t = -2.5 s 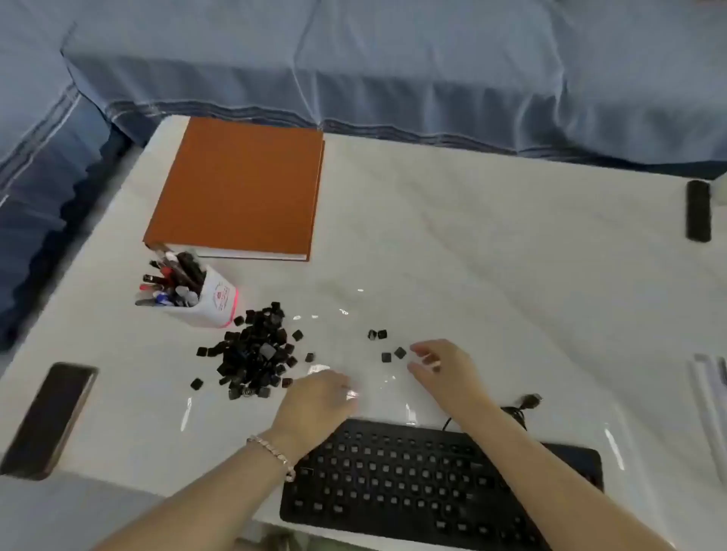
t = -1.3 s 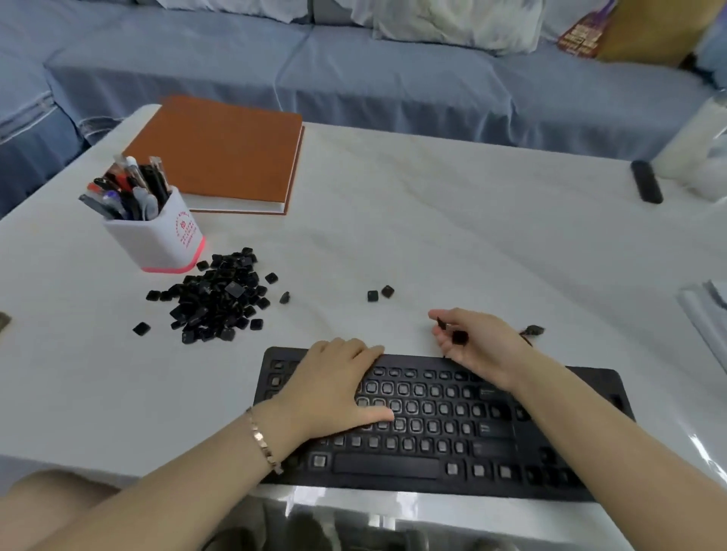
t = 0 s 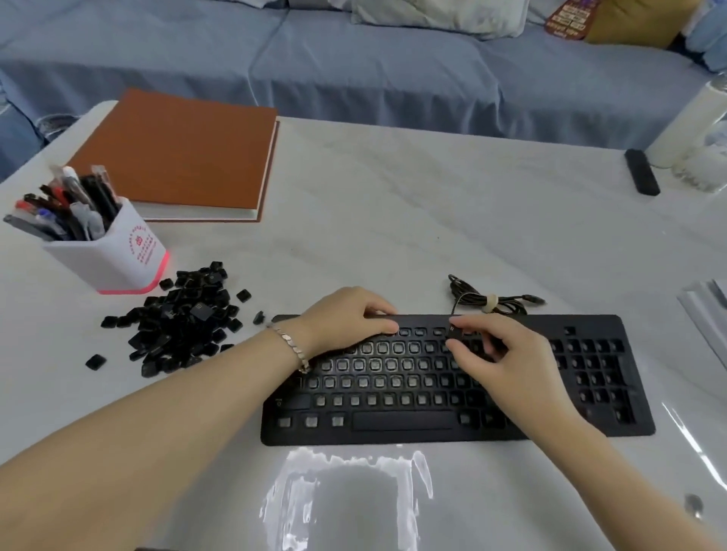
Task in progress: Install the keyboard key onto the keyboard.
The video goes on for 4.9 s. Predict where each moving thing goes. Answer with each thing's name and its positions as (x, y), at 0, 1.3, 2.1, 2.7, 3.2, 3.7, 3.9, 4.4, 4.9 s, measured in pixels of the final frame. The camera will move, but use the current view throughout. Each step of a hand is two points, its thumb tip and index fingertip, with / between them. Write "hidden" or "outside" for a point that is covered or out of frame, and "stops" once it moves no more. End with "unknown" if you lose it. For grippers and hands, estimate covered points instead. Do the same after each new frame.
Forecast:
black keycap: hidden (366, 384) (359, 367) stops
left hand: (397, 324)/(402, 323) (337, 394)/(272, 340) (337, 394)/(284, 336) (336, 392)/(273, 331) stops
right hand: (445, 342)/(445, 324) (363, 391)/(356, 375) (354, 369)/(348, 356) (358, 371)/(354, 360) (358, 370)/(354, 358) (359, 369)/(354, 358) (358, 371)/(354, 365) (389, 364)/(369, 339) (374, 378)/(382, 354)

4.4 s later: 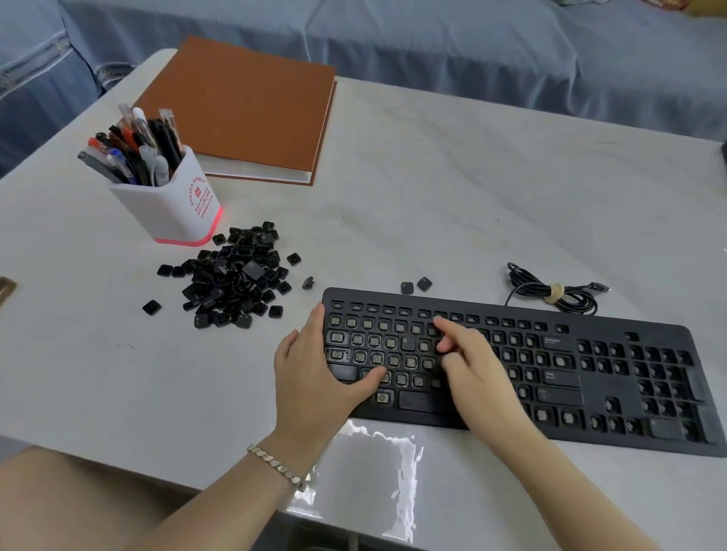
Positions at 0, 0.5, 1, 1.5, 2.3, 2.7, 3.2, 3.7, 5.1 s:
black keycap: hidden (453, 343) (456, 336) (423, 345) stops
black keycap: (407, 287) (407, 287) (407, 287) (407, 287) (407, 287) (407, 287) (407, 287) (407, 287) (454, 350)
right hand: (442, 345)/(422, 317) (435, 357)/(449, 333) (448, 344)/(450, 318) (421, 353)/(411, 334) (429, 352)/(426, 343) (429, 347)/(427, 339) (426, 355)/(426, 354) (408, 290)/(394, 274) (443, 359)/(450, 338)

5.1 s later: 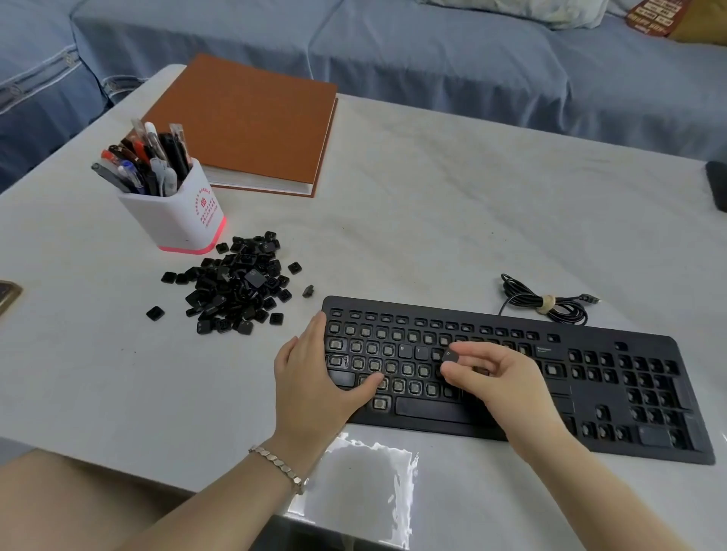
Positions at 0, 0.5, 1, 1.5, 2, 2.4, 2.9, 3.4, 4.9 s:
black keycap: (450, 357) (409, 368) stops
black keycap: hidden hidden hidden hidden (460, 350) (459, 348) (457, 364) (434, 368) (426, 369)
right hand: (439, 366)/(446, 346) (405, 373)/(402, 352) (409, 368)/(406, 355) (408, 371)/(409, 363) (449, 353)/(452, 329) (454, 359)/(462, 325) (439, 371)/(446, 349) (429, 377)/(424, 359) (431, 375)/(426, 359)

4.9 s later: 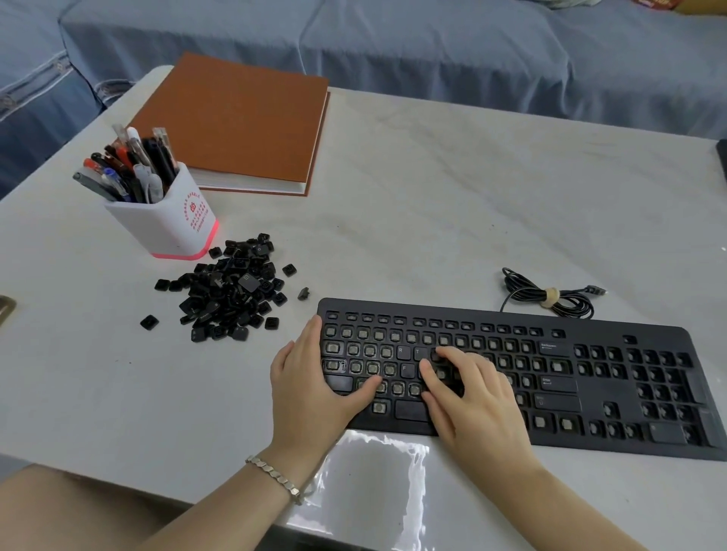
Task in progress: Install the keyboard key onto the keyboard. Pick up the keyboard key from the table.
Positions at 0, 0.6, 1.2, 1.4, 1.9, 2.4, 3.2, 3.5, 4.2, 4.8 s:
black keycap: hidden hidden hidden hidden hidden (283, 307) (406, 350) (456, 367) (420, 389) (416, 389)
small bunch of black keycaps: hidden hidden (206, 306) (192, 300) (189, 304) (200, 322) (326, 368) (318, 378) hidden hidden
left hand: (382, 375)/(323, 312) (290, 335)/(279, 297) (225, 304)/(218, 289) (211, 293)/(205, 286) (189, 292)/(199, 281) (218, 303)/(233, 294) (326, 359)/(359, 353) (323, 368)/(350, 352) (297, 354)/(318, 362) (325, 368)/(334, 361)
right hand: (430, 378)/(425, 360) (407, 354)/(402, 361) (239, 293)/(226, 264) (247, 291)/(242, 282) (250, 335)/(258, 315) (278, 289)/(274, 284) (424, 344)/(420, 320) (443, 379)/(446, 354) (412, 392)/(408, 377) (408, 394)/(406, 381)

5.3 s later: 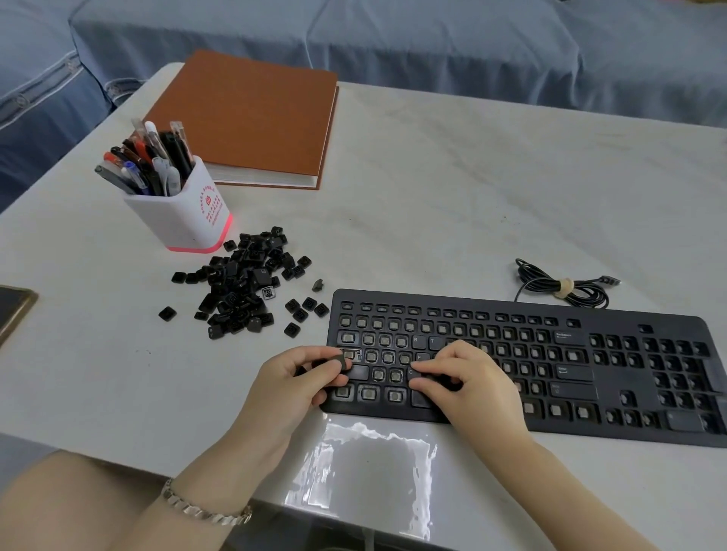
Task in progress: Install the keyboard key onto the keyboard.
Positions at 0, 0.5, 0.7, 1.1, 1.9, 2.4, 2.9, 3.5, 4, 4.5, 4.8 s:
black keycap: (340, 361) (341, 358) (344, 360) (347, 355) (419, 381) (646, 399) (642, 400) (634, 396) (634, 396) (626, 397) (634, 398)
left hand: (337, 363)/(344, 351) (338, 362)/(346, 346) (342, 361)/(347, 349) (344, 359)/(348, 345) (412, 377)/(424, 370) (458, 364)/(484, 353) (450, 371)/(472, 371) (443, 372)/(464, 373) (440, 372)/(459, 372) (458, 376)/(475, 374) (469, 379)/(483, 369)
right hand: (406, 377)/(404, 365) (406, 376)/(403, 365) (404, 376)/(402, 363) (417, 378)/(413, 368) (413, 382)/(413, 376) (630, 409)/(639, 385) (627, 404)/(630, 388) (609, 407)/(634, 395) (609, 407)/(628, 393) (616, 411)/(630, 389) (646, 409)/(629, 390)

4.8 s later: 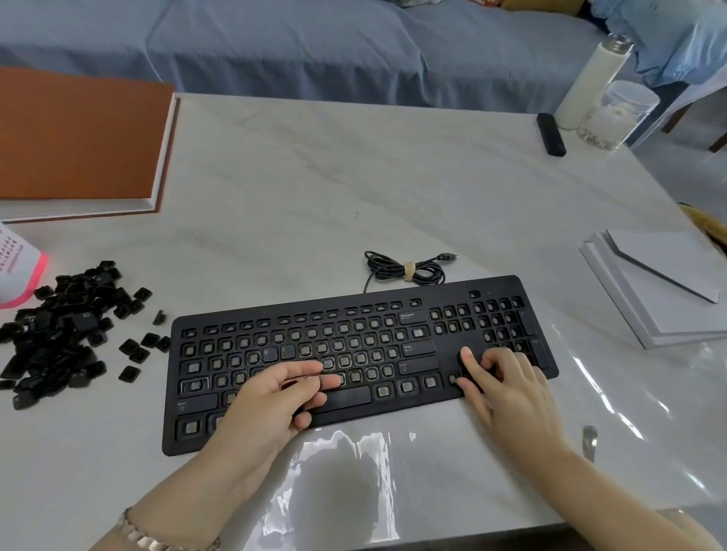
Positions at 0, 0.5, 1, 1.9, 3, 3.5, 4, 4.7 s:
black keycap: hidden (320, 367) (342, 356) (413, 367) (532, 358) (519, 361) (518, 361) hidden
small bunch of black keycaps: hidden (282, 378) (261, 378) (276, 383) hidden hidden hidden (321, 356)
left hand: (315, 380)/(327, 367) (325, 365)/(335, 356) (318, 371)/(314, 339) (293, 374)/(311, 378) (432, 386)/(393, 279) (432, 385)/(393, 277) (434, 385)/(394, 277) (271, 301)/(346, 316)
right hand: (468, 367)/(467, 351) (377, 350)/(369, 369) (331, 372)/(339, 348) (402, 382)/(397, 354) (520, 362)/(517, 347) (510, 362)/(508, 345) (520, 366)/(510, 365) (336, 369)/(332, 343)

